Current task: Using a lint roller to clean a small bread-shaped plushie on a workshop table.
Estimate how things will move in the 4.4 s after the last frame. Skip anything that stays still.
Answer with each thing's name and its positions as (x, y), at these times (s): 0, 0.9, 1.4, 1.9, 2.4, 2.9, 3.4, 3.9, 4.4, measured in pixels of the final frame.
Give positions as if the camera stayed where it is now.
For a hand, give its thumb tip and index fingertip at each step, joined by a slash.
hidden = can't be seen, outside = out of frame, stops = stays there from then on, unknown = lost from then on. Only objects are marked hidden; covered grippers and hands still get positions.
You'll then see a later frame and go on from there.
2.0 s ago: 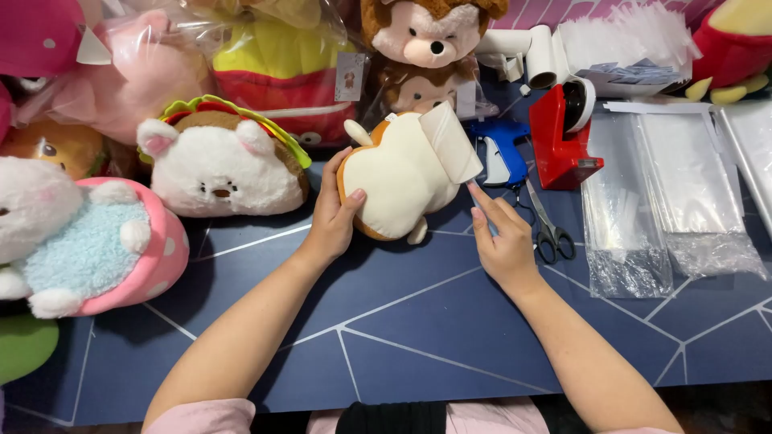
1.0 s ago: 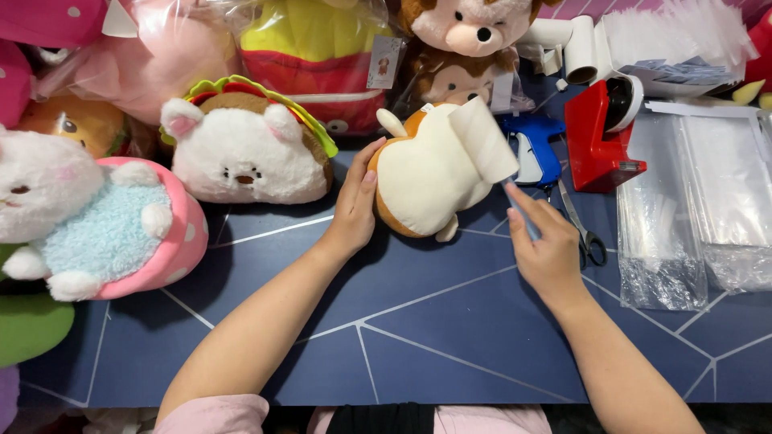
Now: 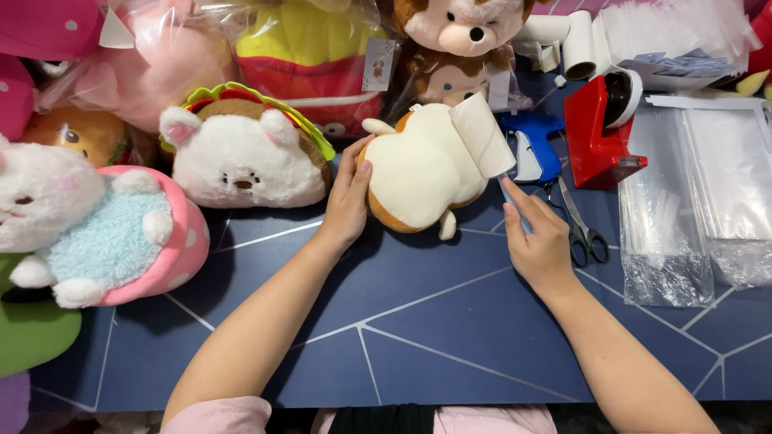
bread-shaped plushie: (419, 169) (421, 167) (423, 160) (420, 168) (405, 155) (411, 160) (413, 165) (414, 172) (429, 176)
lint roller with blue handle: (487, 146) (492, 143) (441, 197) (496, 149) (466, 170) (493, 146) (465, 178) (488, 160) (504, 140)
left hand: (359, 160)/(370, 137) (367, 160)/(369, 137) (354, 151)/(370, 139) (355, 150)/(368, 138) (344, 145)/(362, 145) (341, 139)/(364, 139) (354, 161)/(361, 135) (345, 174)/(360, 139) (370, 204)/(375, 157)
right hand: (511, 205)/(504, 181) (506, 203)/(501, 201) (479, 240)/(478, 235) (504, 206)/(506, 209) (488, 222)/(497, 223) (510, 199)/(510, 206) (499, 216)/(498, 209) (513, 223)/(520, 205) (533, 193)/(529, 179)

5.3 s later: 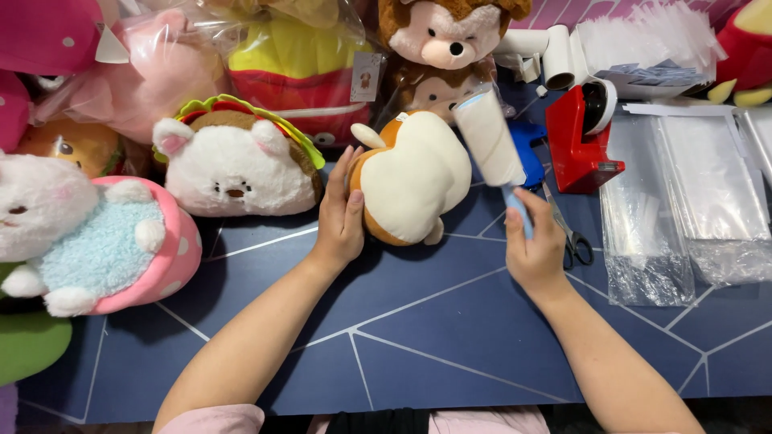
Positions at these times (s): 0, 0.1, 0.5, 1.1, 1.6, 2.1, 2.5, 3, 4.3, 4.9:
lint roller with blue handle: (492, 148) (438, 189) (461, 153) (491, 148) (478, 150) (502, 140) (484, 149) (455, 188) (482, 158) (499, 146)
left hand: (354, 190)/(348, 146) (355, 188)/(361, 149) (356, 186)/(350, 143) (413, 241)/(362, 145) (418, 244)/(372, 151) (414, 242)/(377, 162) (412, 235)/(384, 165) (411, 232)/(372, 158) stops
right hand: (516, 210)/(517, 189) (479, 239)/(476, 222) (491, 205)/(489, 189) (515, 196)/(512, 183) (506, 202)/(505, 187) (528, 192)/(526, 179) (513, 202)/(512, 185) (488, 227)/(486, 214) (510, 208)/(507, 214) (529, 188)/(524, 209)

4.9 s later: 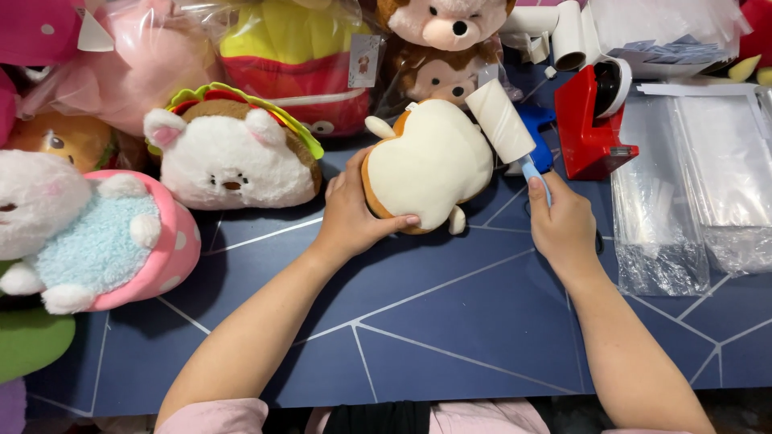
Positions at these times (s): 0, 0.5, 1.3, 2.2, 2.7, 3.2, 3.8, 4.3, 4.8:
bread-shaped plushie: (426, 166) (415, 164) (418, 161) (437, 168) (429, 172) (436, 171) (414, 166) (395, 158) (404, 157)
lint roller with blue handle: (505, 131) (490, 133) (497, 128) (509, 124) (468, 151) (496, 129) (468, 149) (469, 170) (493, 137)
left hand: (418, 223)/(372, 147) (403, 194)/(358, 149) (410, 211)/(354, 133) (413, 240)/(374, 135) (408, 227)/(379, 147) (415, 235)/(387, 149) (410, 216)/(366, 143) (393, 195)/(342, 130) (389, 198)/(339, 127)
right hand: (537, 175)/(531, 197) (518, 180)/(521, 204) (523, 196)/(528, 168) (537, 183)/(538, 161) (499, 198)/(497, 200) (518, 181)/(515, 191) (497, 196)/(505, 205) (501, 217)/(499, 204) (522, 182)/(519, 184)

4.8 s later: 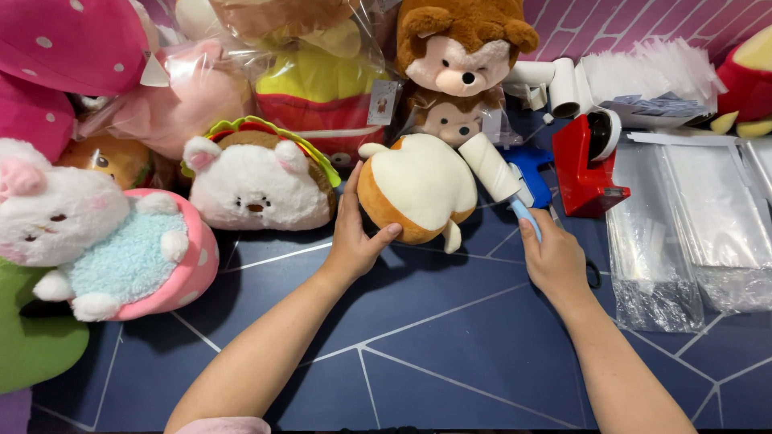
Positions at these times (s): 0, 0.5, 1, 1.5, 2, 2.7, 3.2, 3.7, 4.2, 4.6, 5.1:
bread-shaped plushie: (417, 189) (413, 193) (411, 186) (408, 190) (418, 199) (417, 202) (424, 193) (423, 205) (427, 190) (429, 188) (422, 200)
lint roller with blue handle: (497, 175) (464, 196) (505, 168) (487, 171) (455, 205) (471, 190) (434, 251) (478, 192) (421, 253) (454, 225) (477, 195)
left hand: (402, 227)/(358, 160) (400, 226)/(364, 163) (378, 212)/(347, 165) (385, 225)/(342, 167) (417, 250)/(374, 176) (424, 251)/(378, 184) (426, 251)/(372, 192) (426, 252)/(395, 201) (422, 244)/(386, 185) stops
right hand: (524, 217)/(521, 219) (496, 241)/(492, 236) (529, 225)/(527, 215) (512, 221)/(509, 210) (492, 251)/(488, 231) (501, 237)/(499, 221) (481, 279)/(477, 260) (514, 245)/(509, 225) (474, 289)/(465, 266) (496, 268)/(492, 243) (509, 246)/(505, 227)

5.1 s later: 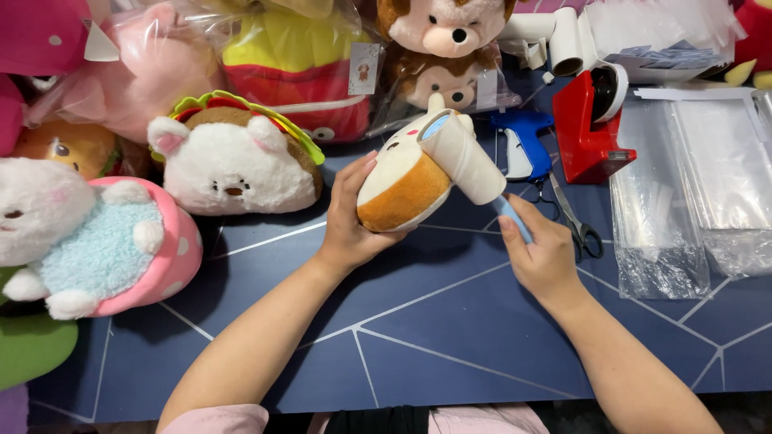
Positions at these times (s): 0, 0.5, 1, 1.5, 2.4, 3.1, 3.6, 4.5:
bread-shaped plushie: (409, 175) (416, 161) (409, 159) (415, 154) (417, 175) (413, 176) (427, 148) (414, 151)
lint roller with blue handle: (469, 166) (425, 223) (416, 225) (441, 197) (473, 160) (506, 133) (436, 184) (518, 126)
left hand: (414, 223)/(372, 161) (412, 223)/(368, 157) (406, 220)/(364, 155) (414, 220)/(369, 154) (409, 224)/(375, 154) (403, 220)/(360, 144) (410, 208)/(378, 151) (398, 202)/(377, 158)
right hand: (504, 219)/(499, 199) (475, 256)/(471, 234) (462, 259)/(458, 237) (484, 240)/(485, 213) (505, 211)/(507, 189) (529, 192)/(535, 175) (487, 241)/(475, 222) (543, 202)/(545, 174)

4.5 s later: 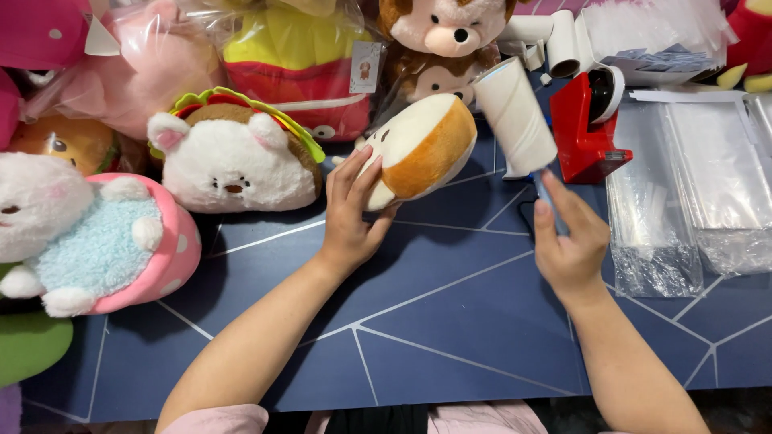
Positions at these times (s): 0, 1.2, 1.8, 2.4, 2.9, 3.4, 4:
bread-shaped plushie: (416, 149) (413, 146) (418, 142) (417, 150) (422, 143) (428, 137) (424, 144)
lint roller with blue handle: (519, 125) (489, 158) (455, 168) (492, 170) (455, 171) (420, 199) (502, 125)
right hand: (543, 201)/(545, 173) (519, 226)/(520, 203) (499, 223)/(493, 199) (514, 234)/(519, 215) (494, 227)/(491, 204) (469, 251)/(461, 229) (530, 197)/(531, 168)

